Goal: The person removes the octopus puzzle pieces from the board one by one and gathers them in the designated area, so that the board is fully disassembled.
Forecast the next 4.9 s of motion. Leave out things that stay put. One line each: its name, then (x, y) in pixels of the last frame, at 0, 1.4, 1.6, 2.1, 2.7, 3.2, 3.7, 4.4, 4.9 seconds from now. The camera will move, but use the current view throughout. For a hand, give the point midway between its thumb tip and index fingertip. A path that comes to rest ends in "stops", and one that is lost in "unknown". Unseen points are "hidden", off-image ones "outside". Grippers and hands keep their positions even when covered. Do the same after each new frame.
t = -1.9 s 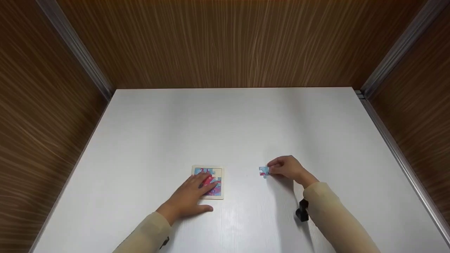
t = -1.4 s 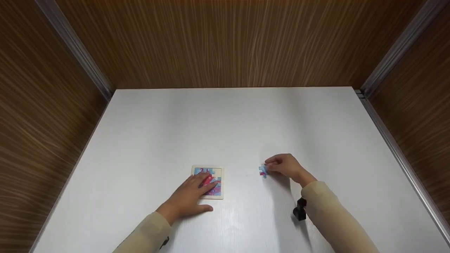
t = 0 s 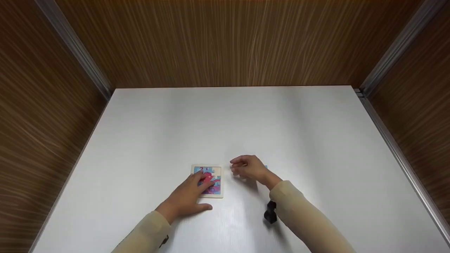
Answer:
blue edge puzzle piece with octopus head: (207, 171) (207, 171) (207, 171) (207, 171) (207, 171) (207, 170) (207, 171) (210, 170) (218, 169)
right hand: (235, 165) (219, 168) (219, 169) (218, 169) (218, 167) (217, 167) (215, 168) (219, 167) (228, 164)

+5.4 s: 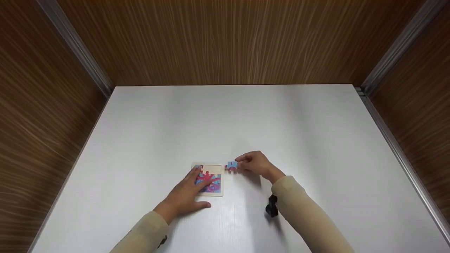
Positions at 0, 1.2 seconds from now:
blue edge puzzle piece with octopus head: (231, 167) (249, 167)
right hand: (242, 162) (258, 163)

